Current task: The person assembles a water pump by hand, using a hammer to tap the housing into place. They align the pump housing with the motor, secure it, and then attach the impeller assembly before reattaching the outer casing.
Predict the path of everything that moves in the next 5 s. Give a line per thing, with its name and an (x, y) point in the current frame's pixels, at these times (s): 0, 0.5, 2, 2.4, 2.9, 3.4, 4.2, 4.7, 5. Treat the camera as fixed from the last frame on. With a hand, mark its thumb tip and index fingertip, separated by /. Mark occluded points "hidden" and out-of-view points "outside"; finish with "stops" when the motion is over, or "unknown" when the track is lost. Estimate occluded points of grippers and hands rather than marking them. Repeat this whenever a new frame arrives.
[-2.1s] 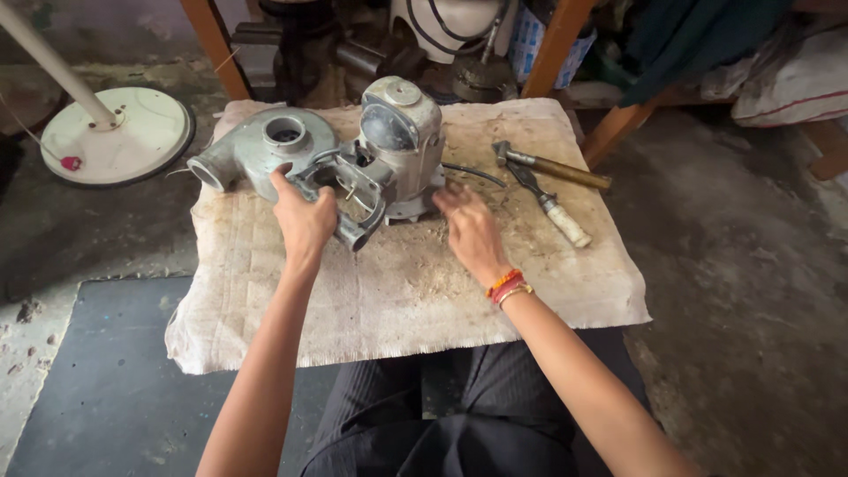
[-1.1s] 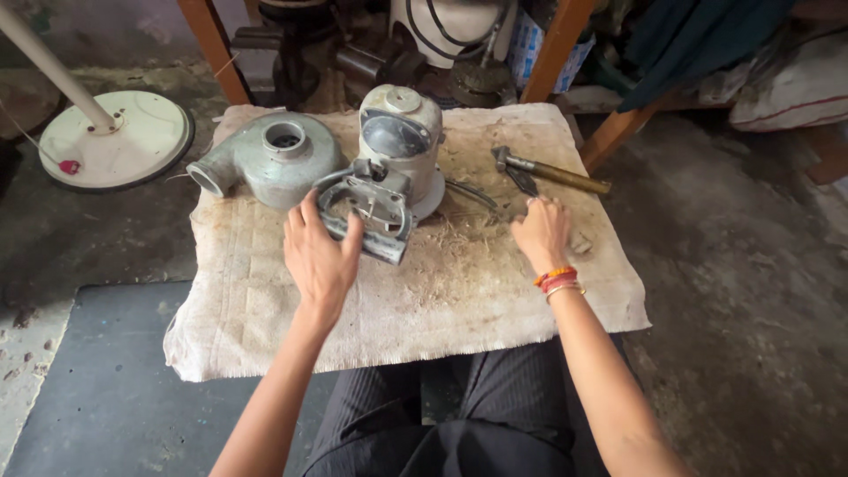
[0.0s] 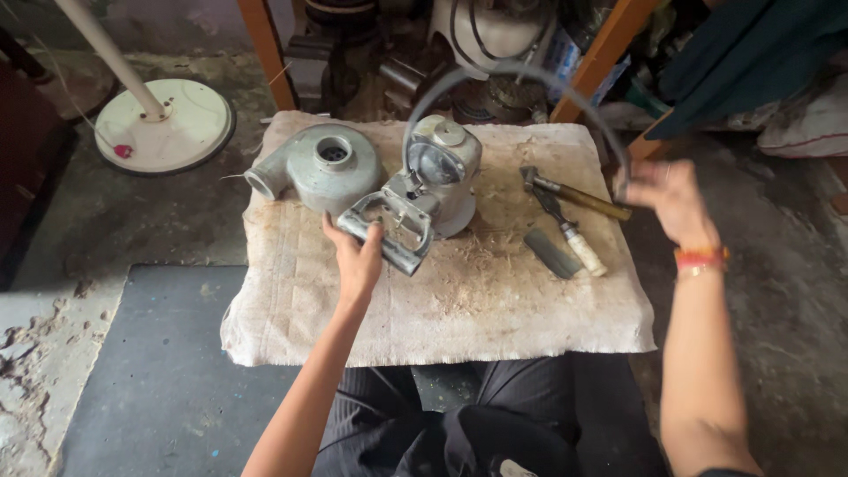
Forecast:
grey motor body with handle, impeller and cord: (432, 188) (429, 193) (435, 213) (421, 219) (440, 205) (443, 200) (440, 197) stops
dark grey sandpaper strip: (551, 253) (551, 253) (551, 253) (551, 253) (551, 253) (551, 253) (551, 253) (536, 246) (530, 237)
left hand: (376, 222)/(342, 212) (367, 228)/(327, 211) (400, 177)/(383, 181) (358, 203)/(349, 202) (366, 173)/(358, 191) (375, 177)/(376, 198) (362, 203)/(361, 205) (359, 201)/(347, 200) (366, 197)/(336, 190)
right hand: (624, 191)/(620, 177) (551, 187)/(537, 162) (513, 222)/(504, 203) (451, 252)/(476, 207) (478, 184)/(482, 188) (467, 152)/(513, 184) (534, 227)/(541, 210) (526, 268)/(522, 246) (526, 249)/(517, 227)

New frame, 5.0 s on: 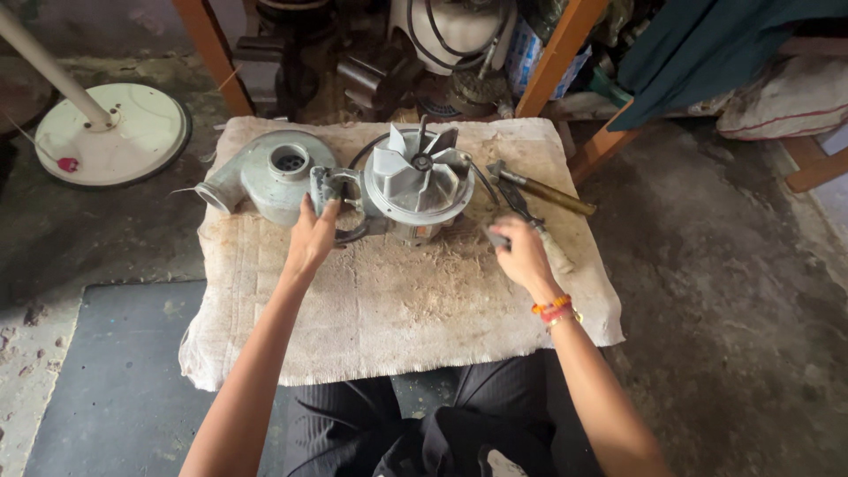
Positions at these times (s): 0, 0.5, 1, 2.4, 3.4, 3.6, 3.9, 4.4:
grey spiral pump housing: (280, 175) (280, 175) (280, 175) (280, 175) (285, 178) (285, 177) (283, 146) (268, 96)
dark grey sandpaper strip: (498, 237) (434, 190) (450, 193) (487, 215) hidden hidden hidden hidden
left hand: (335, 200)/(303, 193) (419, 215)/(387, 113) (421, 208)/(395, 134) (421, 201)/(401, 141) (259, 210)/(212, 169) (250, 207)/(219, 166) (251, 139)/(235, 93) (225, 41)/outside
right hand: (500, 243)/(490, 222) (439, 218)/(443, 175) (447, 208)/(449, 176) (492, 233)/(488, 210) (416, 199)/(427, 144) (420, 199)/(429, 146) (427, 198)/(433, 146) (421, 194)/(429, 140)

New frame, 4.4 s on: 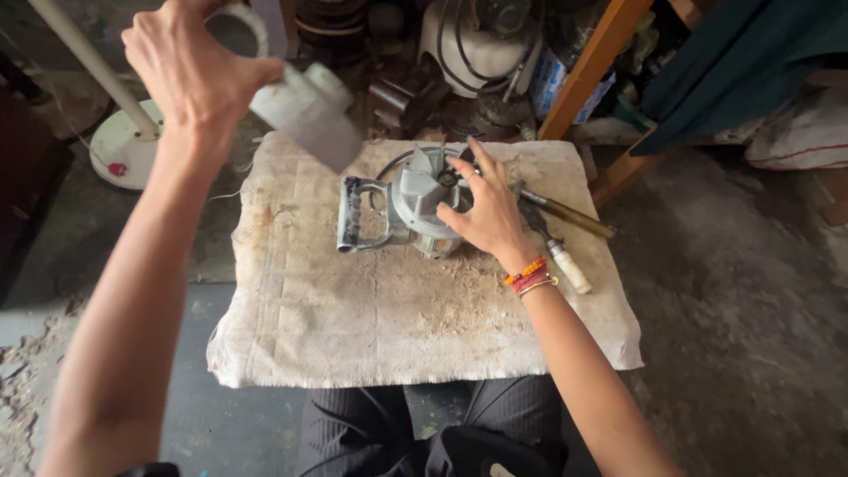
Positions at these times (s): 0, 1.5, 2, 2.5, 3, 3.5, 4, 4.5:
grey motor body with handle, impeller and cord: (425, 207) (423, 216) (427, 238) (427, 238) (442, 200) (427, 224) (432, 223) (437, 241)
grey spiral pump housing: (305, 113) (435, 130) (439, 163) (443, 169) (521, 133) (458, 154) (456, 161) (459, 182)
left hand: (269, 62)/(239, 6) (384, 128)/(342, 102) (408, 173)/(367, 143) (443, 200)/(383, 125) (461, 222)/(410, 113) (444, 243)/(385, 133) (455, 240)/(390, 133) (452, 230)/(351, 149)
right hand: (442, 210)/(452, 158) (410, 207)/(513, 152) (463, 159)/(481, 137) (485, 161)/(488, 159) (569, 121)/(576, 119) (495, 145)/(502, 134) (453, 115)/(468, 98) (458, 170)/(430, 139)

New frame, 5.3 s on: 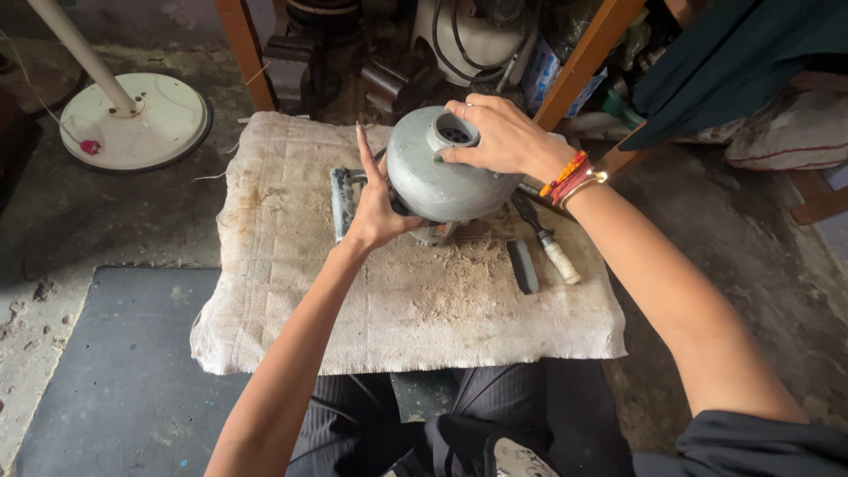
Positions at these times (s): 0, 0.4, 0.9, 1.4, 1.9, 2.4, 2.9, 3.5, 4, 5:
wooden-handled hammer: (537, 195) (537, 195) (537, 195) (537, 195) (544, 203) (632, 50) (513, 124) (524, 76) (482, 100) (492, 139)
left hand: (432, 216)/(351, 130) (435, 217)/(351, 132) (437, 228)/(368, 133) (422, 173)/(390, 129) (412, 166)/(390, 120) (413, 166)/(393, 121) (416, 167)/(396, 123) (413, 167)/(393, 124) (414, 168)/(393, 125) (391, 153)/(396, 132)
right hand: (445, 161)/(451, 104) (440, 159)/(451, 111) (453, 142)/(446, 106) (535, 142)/(531, 101) (538, 211)/(544, 194) (597, 114)/(622, 62) (530, 150)/(515, 98) (514, 131)/(505, 74) (497, 140)/(468, 87) (507, 171)/(508, 142)

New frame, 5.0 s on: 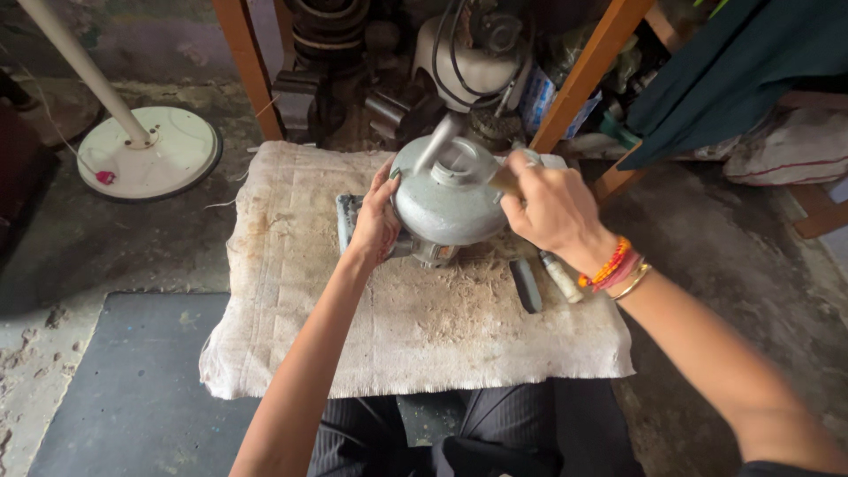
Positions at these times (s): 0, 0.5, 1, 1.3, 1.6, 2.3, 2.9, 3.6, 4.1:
grey motor body with handle, impeller and cord: (431, 252) (428, 250) (426, 249) (426, 247) (426, 247) (426, 250) (426, 249) (419, 232) (414, 227)
grey spiral pump housing: (450, 189) (451, 189) (449, 187) (447, 185) (447, 186) (447, 186) (446, 185) (434, 169) (421, 161)
wooden-handled hammer: (488, 167) (494, 169) (495, 201) (510, 194) (520, 194) (561, 156) (540, 129) (507, 269) (480, 231)
left hand: (394, 177)/(399, 156) (392, 174)/(396, 154) (401, 174)/(393, 146) (407, 175)/(394, 143) (406, 175)/(392, 143) (402, 173)/(393, 140) (401, 173)/(406, 173) (386, 144)/(388, 154) (375, 139)/(377, 156)
right hand: (507, 193)/(508, 164) (522, 193)/(519, 164) (527, 206)/(526, 188) (536, 201)/(533, 180) (544, 198)/(541, 184) (563, 181)/(568, 159) (546, 162)/(553, 139) (490, 261)/(499, 250) (466, 235)/(479, 223)

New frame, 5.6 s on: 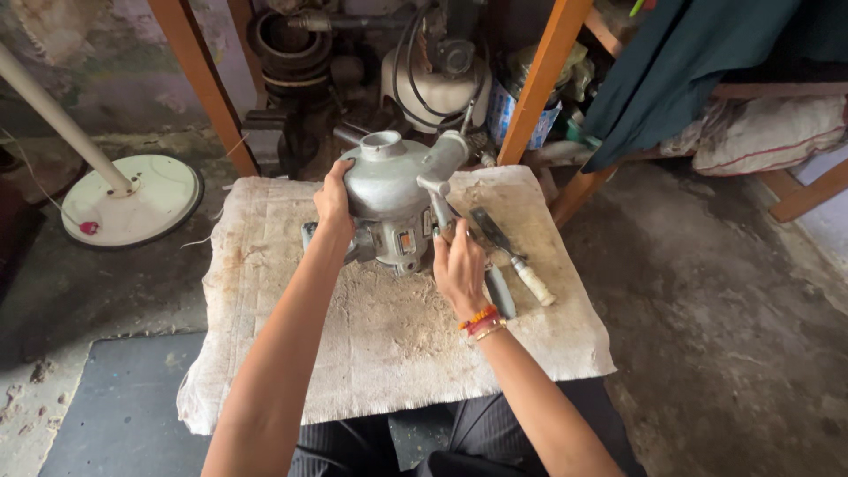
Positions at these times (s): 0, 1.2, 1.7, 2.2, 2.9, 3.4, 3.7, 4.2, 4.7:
grey motor body with handle, impeller and cord: (398, 240) (398, 241) (388, 255) (390, 266) (416, 268) (384, 259) (388, 255) stops
grey spiral pump housing: (394, 175) (397, 175) (392, 193) (404, 206) (408, 209) (396, 192) (368, 191) (349, 189) (350, 190)
wooden-handled hammer: (447, 221) (482, 248) (525, 184) (466, 142) (435, 145) (465, 181) (498, 210) (459, 237) (445, 231)
left hand: (347, 158)/(350, 172) (351, 157)/(352, 170) (343, 166)/(360, 177) (367, 162)/(376, 184) (409, 229)/(353, 224) (360, 163)/(367, 173) (322, 164)/(342, 172) (301, 169)/(323, 176) (302, 176)/(320, 182)
right hand: (436, 233)/(445, 225) (469, 243)/(471, 242) (504, 198)/(508, 194) (454, 155)/(456, 154) (421, 171)/(441, 166) (454, 184)/(457, 200) (506, 195)/(487, 203) (474, 223)/(453, 233) (449, 211)/(436, 229)

